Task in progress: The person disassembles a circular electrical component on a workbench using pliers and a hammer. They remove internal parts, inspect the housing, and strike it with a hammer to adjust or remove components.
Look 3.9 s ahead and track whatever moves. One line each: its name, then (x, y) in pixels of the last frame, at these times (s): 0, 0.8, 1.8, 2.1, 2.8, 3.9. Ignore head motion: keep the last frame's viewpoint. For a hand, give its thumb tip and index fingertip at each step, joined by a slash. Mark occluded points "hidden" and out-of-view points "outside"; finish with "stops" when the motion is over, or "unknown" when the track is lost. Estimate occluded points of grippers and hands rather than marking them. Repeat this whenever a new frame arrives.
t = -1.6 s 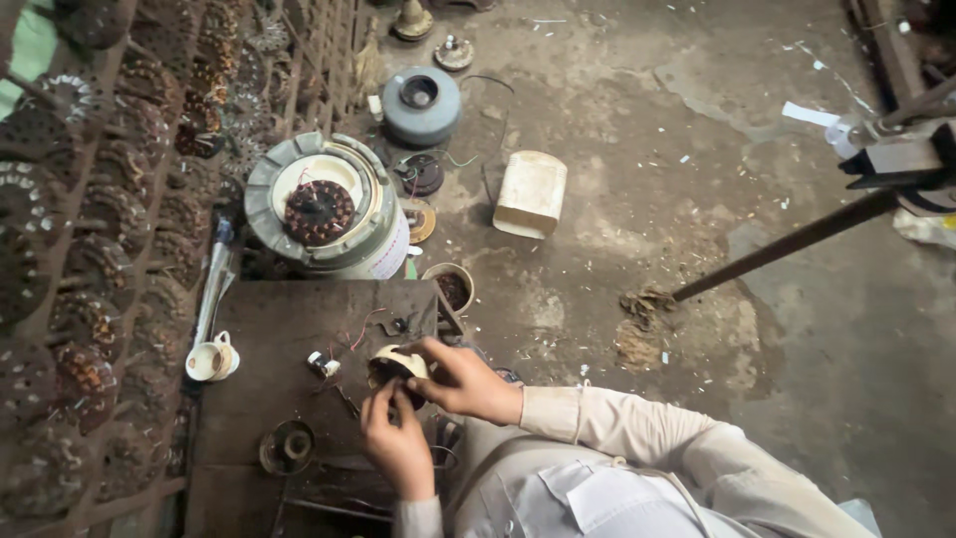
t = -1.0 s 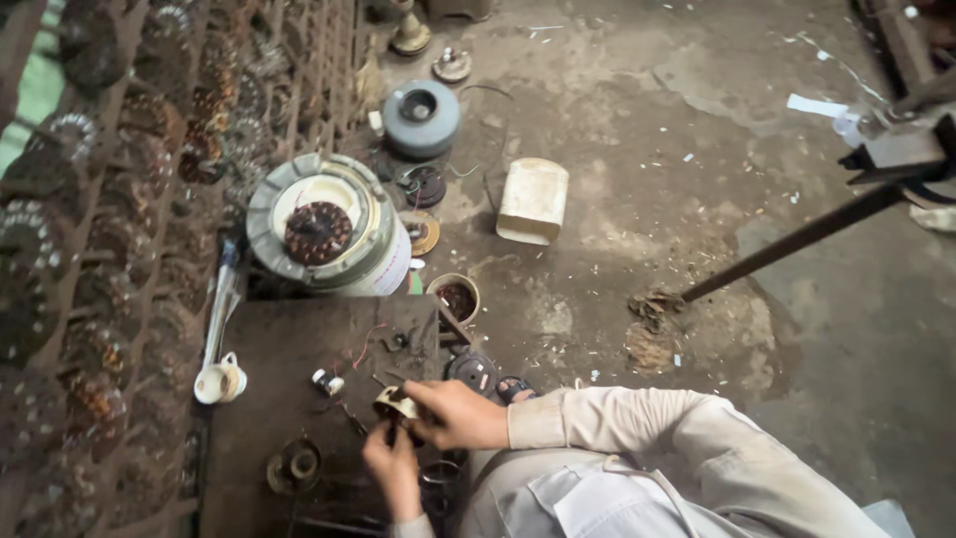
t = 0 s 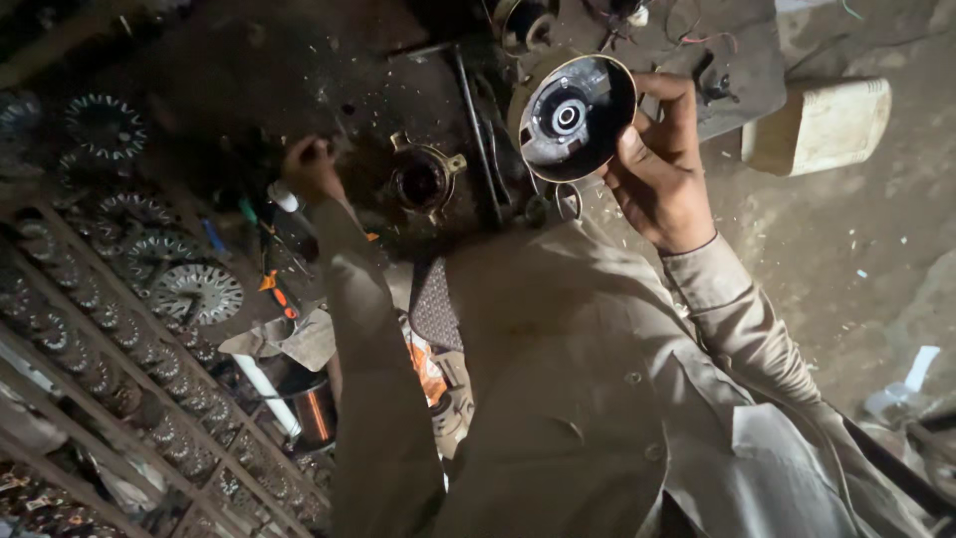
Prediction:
cream four-lug motor housing with copper windings: (423, 178) (423, 178) (423, 178) (426, 170) (541, 199) (448, 277)
left hand: (319, 129)/(314, 124) (301, 140)/(293, 121) (418, 170)/(405, 156) (459, 202)/(438, 178) (493, 205)/(511, 191) (421, 289)/(434, 254)
right hand: (624, 136)/(642, 92) (603, 124)/(617, 87) (597, 132)/(596, 105) (590, 126)/(595, 97) (584, 174)/(559, 161) (519, 148)/(519, 136)

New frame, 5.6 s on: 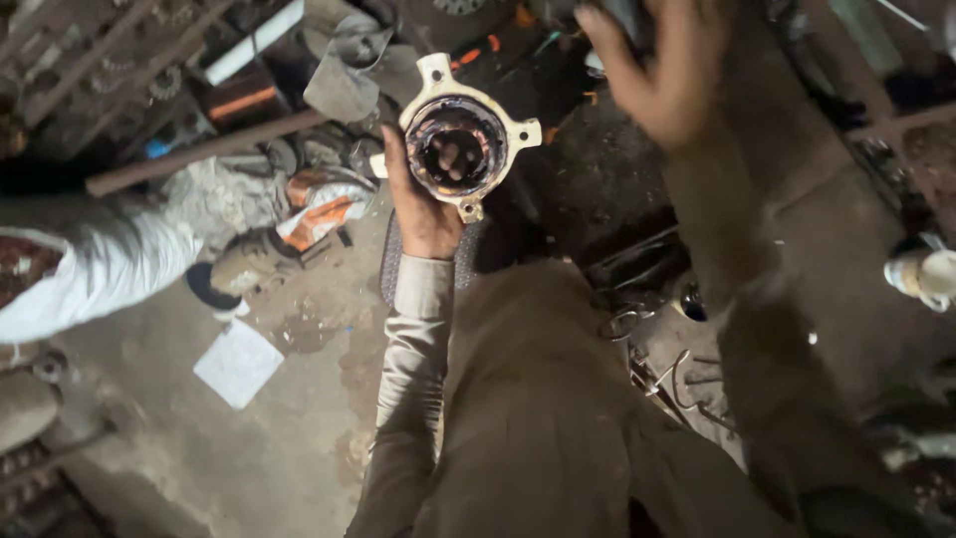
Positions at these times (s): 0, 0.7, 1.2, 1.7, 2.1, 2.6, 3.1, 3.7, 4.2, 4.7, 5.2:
cream four-lug motor housing with copper windings: (456, 146) (798, 454) outside outside outside outside outside outside outside outside outside
left hand: (384, 134)/(425, 128) (799, 425)/(824, 428) outside outside outside outside outside outside outside outside outside

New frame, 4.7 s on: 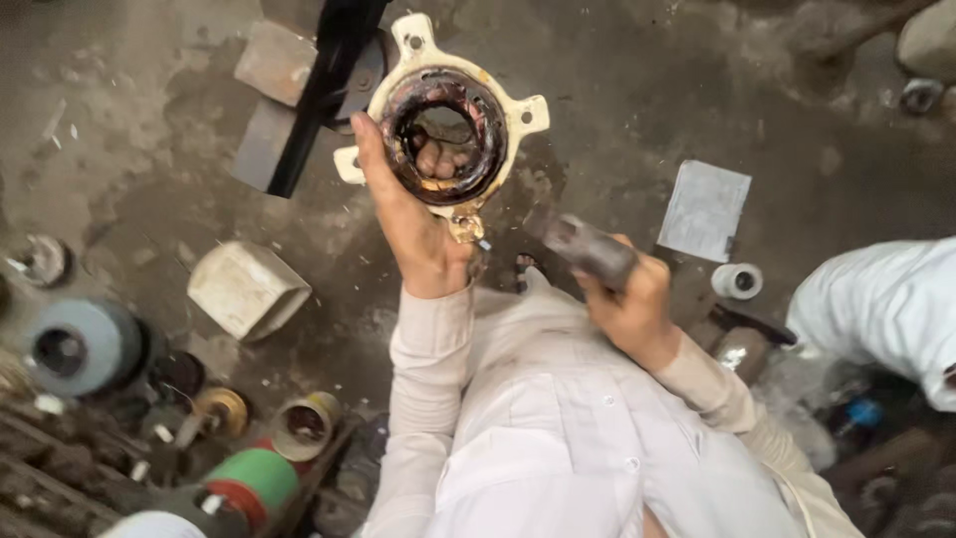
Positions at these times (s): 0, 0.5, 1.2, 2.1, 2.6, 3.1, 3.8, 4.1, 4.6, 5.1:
cream four-lug motor housing with copper windings: (444, 134) (423, 31) outside outside outside outside outside outside (377, 54) (320, 125)
steel hammer with dark handle: (592, 257) (573, 129) outside outside outside outside outside outside outside outside
left hand: (354, 109)/(406, 120) (338, 26)/(387, 11) outside outside outside outside outside outside (348, 88)/(354, 82) (260, 116)/(297, 123)
right hand: (572, 257)/(582, 240) (562, 136)/(571, 134) outside outside outside outside outside outside outside outside

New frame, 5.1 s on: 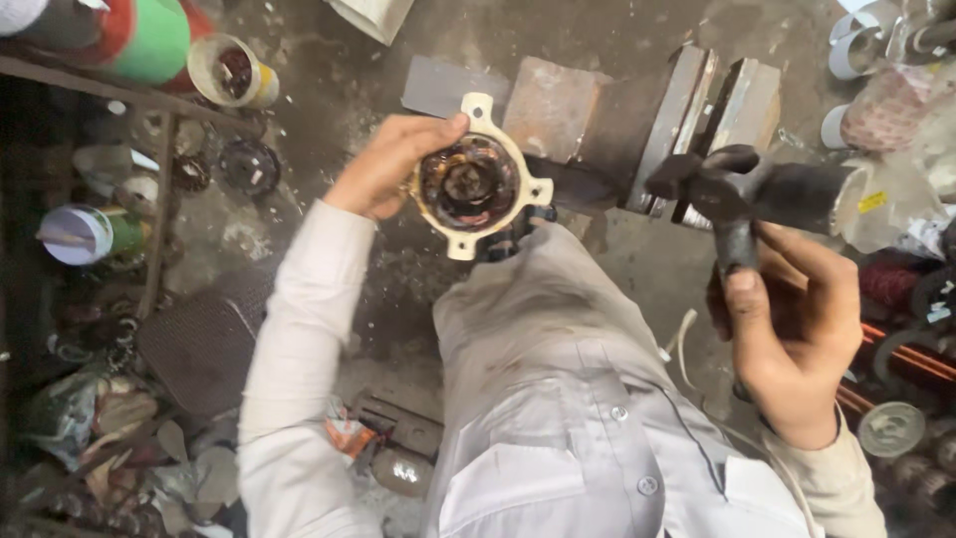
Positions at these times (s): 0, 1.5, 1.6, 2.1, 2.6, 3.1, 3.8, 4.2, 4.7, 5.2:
cream four-lug motor housing with copper windings: (469, 181) (425, 210) (420, 211) (429, 207) (431, 205) (434, 199) (431, 192) (430, 192) (435, 201) (436, 201)
steel hammer with dark handle: (735, 224) (478, 272) (480, 217) (499, 206) (502, 273) (544, 200) (489, 206) (485, 194) (505, 171) (519, 216)
left hand: (459, 120)/(474, 144) (431, 149)/(436, 187) (428, 148)/(435, 184) (430, 149)/(435, 181) (434, 149)/(438, 182) (448, 143)/(455, 184) (425, 127)/(458, 174) (420, 134)/(444, 173) (425, 147)/(437, 179) (428, 151)/(443, 175)
right hand: (740, 277)/(775, 233) (451, 258)/(477, 243) (449, 253)/(477, 233) (467, 244)/(496, 208) (468, 265)/(494, 230) (485, 241)/(548, 220) (458, 257)/(494, 229) (440, 255)/(479, 211) (453, 220)/(507, 159) (478, 267)/(526, 232)

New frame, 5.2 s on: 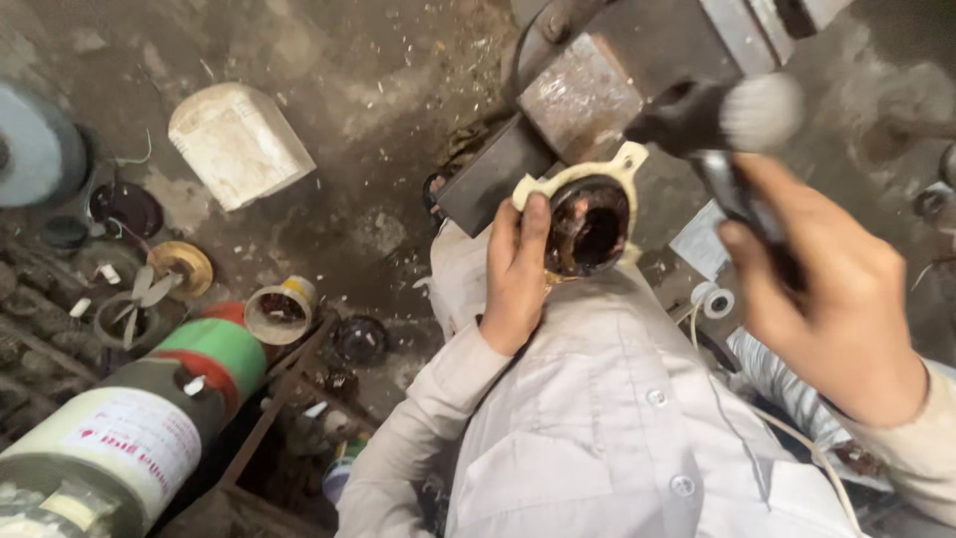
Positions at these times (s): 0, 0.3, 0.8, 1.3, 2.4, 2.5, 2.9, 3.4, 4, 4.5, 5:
cream four-lug motor housing with copper windings: (586, 223) (593, 279) (652, 297) (848, 42) outside outside outside outside outside outside outside
steel hammer with dark handle: (717, 157) (891, 193) (768, 207) outside (677, 236) (626, 220) outside (707, 28) (659, 50) (643, 56) (662, 62)
left hand: (534, 202)/(550, 197) (597, 322)/(567, 255) (636, 359)/(674, 332) (805, 125)/(858, 106) (689, 201)/(653, 177) (665, 168)/(616, 144) outside outside outside outside outside
right hand: (735, 232)/(755, 162) (800, 269)/(827, 257) (737, 259)/(742, 210) (914, 53)/outside (808, 162)/(770, 143) (803, 21)/(736, 58) outside outside/(700, 12) outside outside outside

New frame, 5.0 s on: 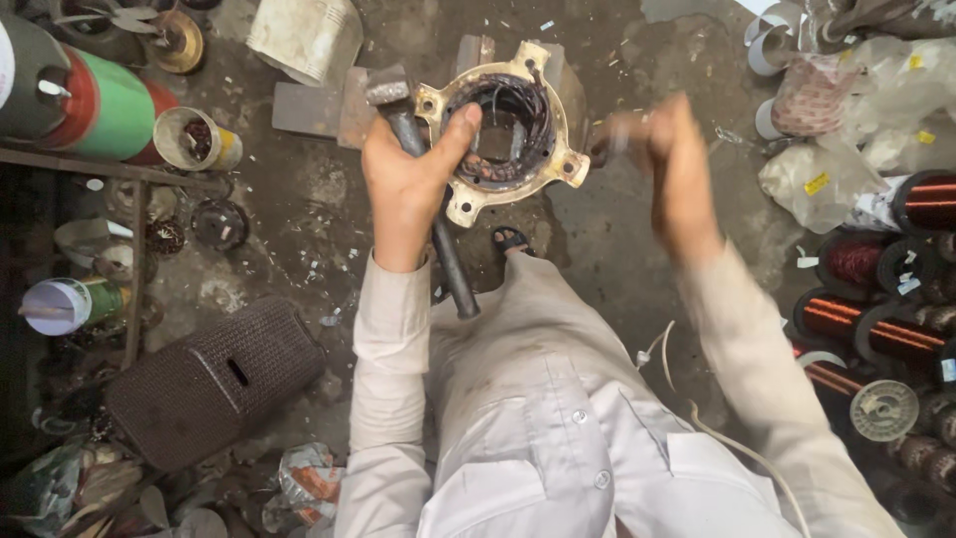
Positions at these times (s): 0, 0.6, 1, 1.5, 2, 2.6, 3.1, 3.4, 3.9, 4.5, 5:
cream four-lug motor housing with copper windings: (497, 131) (490, 134) (486, 138) (491, 128) (500, 127) (507, 131) (505, 131) (502, 135) (507, 132) (492, 120) (482, 89)
steel hammer with dark handle: (406, 131) (401, 140) (391, 142) (400, 132) (414, 150) (424, 159) (426, 162) (421, 168) (425, 166) (414, 150) (404, 123)
metal vise crank handle: (614, 142) (598, 160) (594, 166) (599, 107) (604, 160) (606, 161) (607, 168) (594, 210) (609, 202) (594, 198) (593, 149)
left hand: (472, 114)/(444, 102) (461, 116)/(431, 105) (452, 118)/(417, 102) (459, 112)/(429, 98) (470, 117)/(440, 122) (478, 120)/(440, 122) (475, 119)/(437, 125) (469, 126)/(439, 135) (474, 121)/(442, 128) (458, 112)/(435, 128) (447, 83)/(418, 117)
right hand: (681, 139)/(635, 155) (617, 161)/(580, 174) (609, 193)/(571, 211) (624, 94)/(598, 102) (623, 113)/(588, 135) (622, 124)/(598, 137) (613, 144)/(589, 155) (647, 189)/(618, 200) (661, 193)/(624, 198) (628, 238)/(591, 218) (635, 188)/(604, 168)

